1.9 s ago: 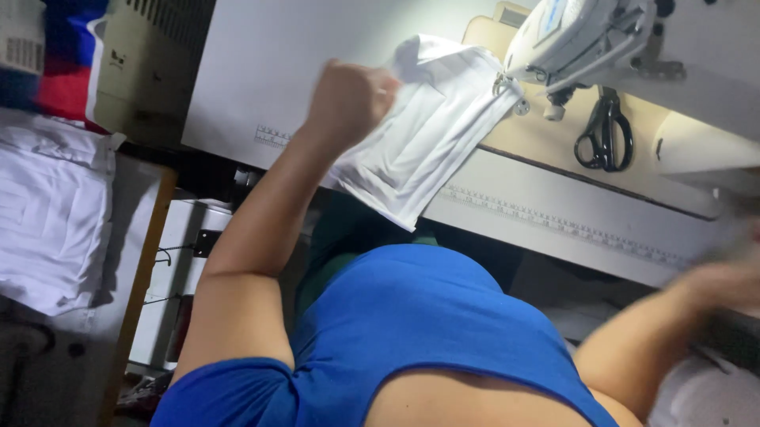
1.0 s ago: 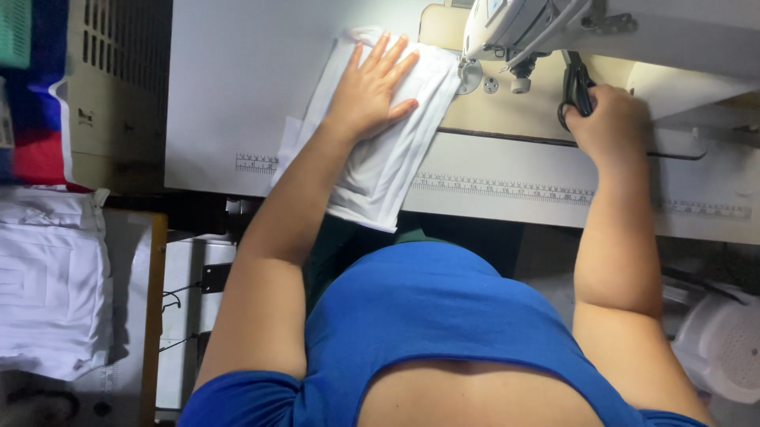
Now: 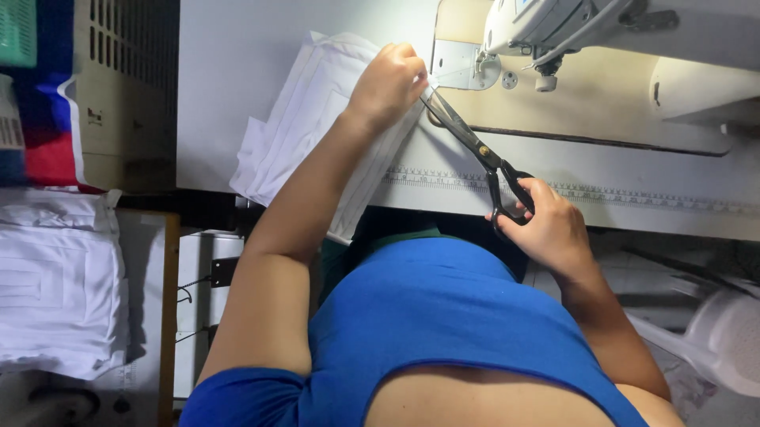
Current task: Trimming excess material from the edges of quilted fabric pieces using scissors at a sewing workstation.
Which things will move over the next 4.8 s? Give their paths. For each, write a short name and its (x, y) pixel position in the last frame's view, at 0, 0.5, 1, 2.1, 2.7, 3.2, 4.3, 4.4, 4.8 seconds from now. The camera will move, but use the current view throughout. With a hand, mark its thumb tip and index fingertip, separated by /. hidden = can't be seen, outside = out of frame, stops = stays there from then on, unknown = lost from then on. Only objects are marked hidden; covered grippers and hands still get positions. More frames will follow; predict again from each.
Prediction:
large black scissors: (484, 154) (482, 153) (466, 133) (490, 150) (496, 144) (489, 131) (486, 142) (480, 140) (500, 140)
left hand: (427, 80)/(421, 83) (423, 69)/(418, 72) (420, 71)/(418, 73) (425, 86)/(417, 88) (432, 69)/(425, 73) (432, 64)/(425, 70) (404, 145)/(392, 97) (396, 162)/(393, 118) (355, 167)/(373, 129)
right hand: (497, 219)/(519, 183) (495, 215)/(512, 182) (492, 194)/(501, 163) (491, 216)/(514, 189) (509, 208)/(530, 176) (512, 195)/(525, 164) (503, 206)/(513, 182) (500, 204)/(507, 177) (515, 206)/(523, 182)

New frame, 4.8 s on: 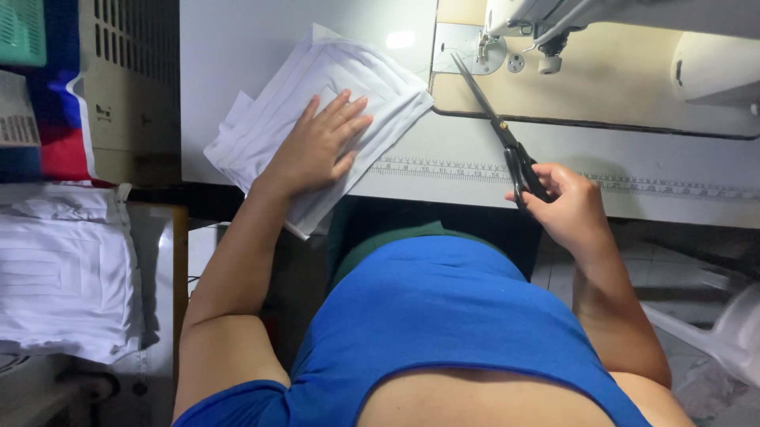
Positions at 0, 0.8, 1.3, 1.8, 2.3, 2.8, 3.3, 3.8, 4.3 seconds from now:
large black scissors: (503, 128) (474, 147) (472, 134) (468, 131) (470, 128) (456, 122) (472, 120) (459, 145) (462, 147)
white quilted fabric piece: (318, 128) (325, 112) (336, 114) (334, 114) (328, 114) stops
left hand: (354, 159)/(371, 120) (389, 63)/(390, 65) (388, 56)/(389, 54) (389, 58)/(390, 56) (378, 63)/(381, 61) (378, 68)/(377, 68) (376, 69)/(376, 68) (382, 75)/(384, 66) (387, 81)/(389, 73)
right hand: (520, 197)/(528, 171) (485, 218)/(498, 192) (480, 202)/(501, 172) (479, 197)/(502, 167) (476, 195)/(494, 170) (462, 187)/(488, 159) (474, 188)/(495, 162) (472, 207)/(495, 175) (475, 211)/(495, 178)

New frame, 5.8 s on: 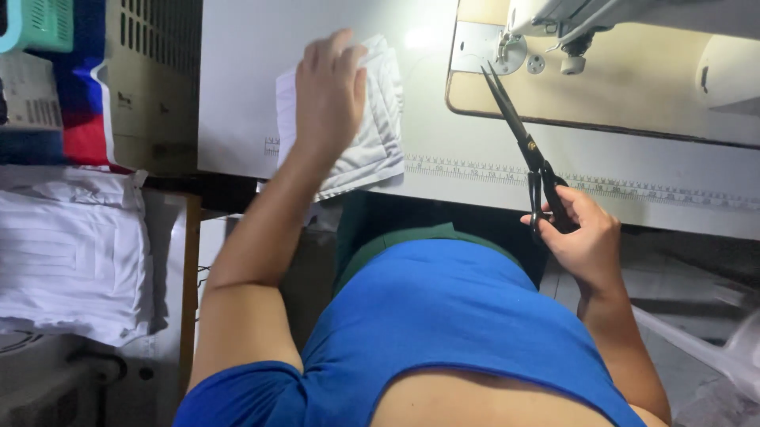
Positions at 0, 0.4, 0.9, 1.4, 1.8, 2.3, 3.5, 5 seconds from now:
large black scissors: (530, 146) (502, 149) (520, 150) (539, 144) (559, 152) (546, 148) (529, 140) (483, 148)
white quilted fabric piece: (338, 119) (319, 107) (298, 91) (281, 91) (281, 91) (281, 91) (281, 96) (315, 118)
left hand: (359, 68)/(360, 51) (371, 118)/(376, 76) (380, 76)/(372, 75) (444, 55)/(441, 53) (449, 73)/(445, 76) (376, 0)/(388, 8) (360, 123)/(347, 91) (400, 106)/(395, 108)
right hand: (533, 220)/(547, 192) (510, 216)/(531, 185) (524, 220)/(549, 188) (535, 215)/(558, 188) (551, 222)/(577, 196) (541, 218)/(563, 194) (536, 210)/(557, 181) (517, 205)/(526, 172)

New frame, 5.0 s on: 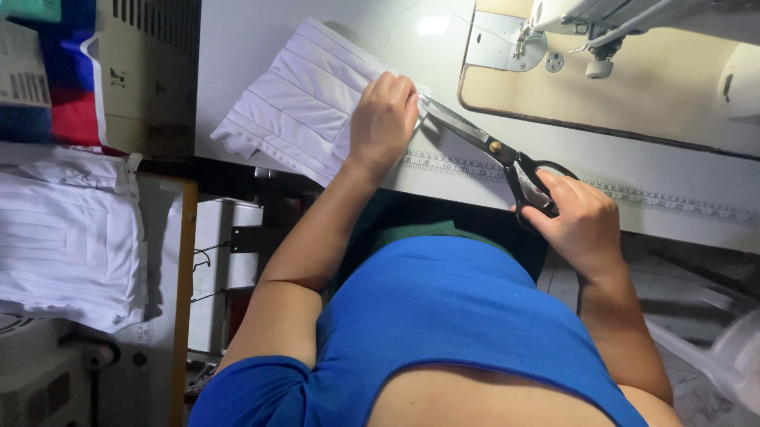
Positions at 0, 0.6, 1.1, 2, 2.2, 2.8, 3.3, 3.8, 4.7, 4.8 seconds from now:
large black scissors: (496, 147) (496, 142) (483, 181) (456, 166) (457, 163) (477, 171) (476, 177) stops
left hand: (413, 98)/(408, 101) (402, 85)/(400, 91) (401, 88)/(400, 92) (401, 93)/(399, 94) (399, 92)/(398, 97) (299, 251)/(289, 245) (412, 123)/(403, 121) (318, 128)/(322, 129) (388, 120)/(386, 121) (403, 123)/(407, 109)
right hand: (529, 208)/(541, 174) (523, 200)/(540, 170) (522, 227)/(495, 223) (503, 211)/(477, 211) (501, 213)/(478, 209) (507, 227)/(503, 209) (506, 228)/(502, 214) stops

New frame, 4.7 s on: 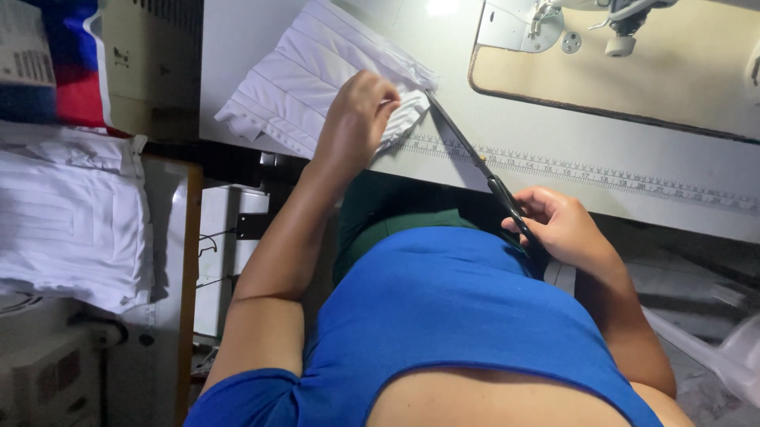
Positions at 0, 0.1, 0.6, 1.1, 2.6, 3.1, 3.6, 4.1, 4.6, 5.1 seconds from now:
large black scissors: (484, 166) (486, 164) (484, 166) (496, 160) (475, 157) (472, 154) (481, 146) (491, 169) (496, 158) (514, 138)
left hand: (395, 102)/(393, 103) (411, 106)/(415, 92) (391, 105)/(384, 104) (420, 85)/(423, 83) (416, 78)/(414, 83) (415, 93)/(414, 93) (416, 99)/(414, 90) (425, 88)/(424, 90) (410, 88)/(408, 89) (397, 88)/(399, 90)
right hand: (515, 219)/(509, 206) (517, 219)/(508, 204) (507, 223)/(504, 207) (506, 230)/(518, 201) (513, 210)/(500, 208) (510, 205)/(498, 201) (520, 204)/(502, 200) (521, 228)/(507, 208) (524, 213)/(512, 199) (545, 190)/(529, 182)

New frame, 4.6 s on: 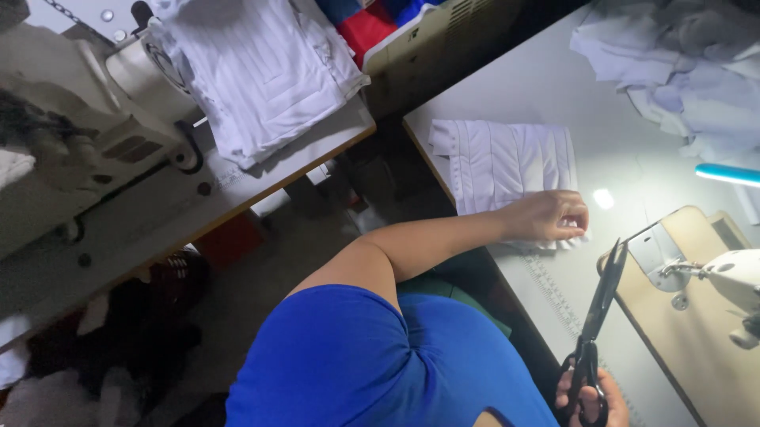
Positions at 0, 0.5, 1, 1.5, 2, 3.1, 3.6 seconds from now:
large black scissors: (591, 326) (590, 324) (579, 326) (569, 320) (561, 301) (594, 324) (612, 320)
left hand: (582, 234)/(579, 233) (580, 227)/(577, 228) (581, 226)/(577, 226) (585, 224)/(584, 220) (592, 227)/(587, 229) (413, 240)/(404, 234) (506, 227)/(530, 222)
right hand: (589, 381)/(572, 364) (587, 380)/(569, 363) (594, 384)/(560, 361) (599, 394)/(557, 364) (593, 369)/(547, 346) (614, 393)/(581, 370) (630, 395)/(589, 363)

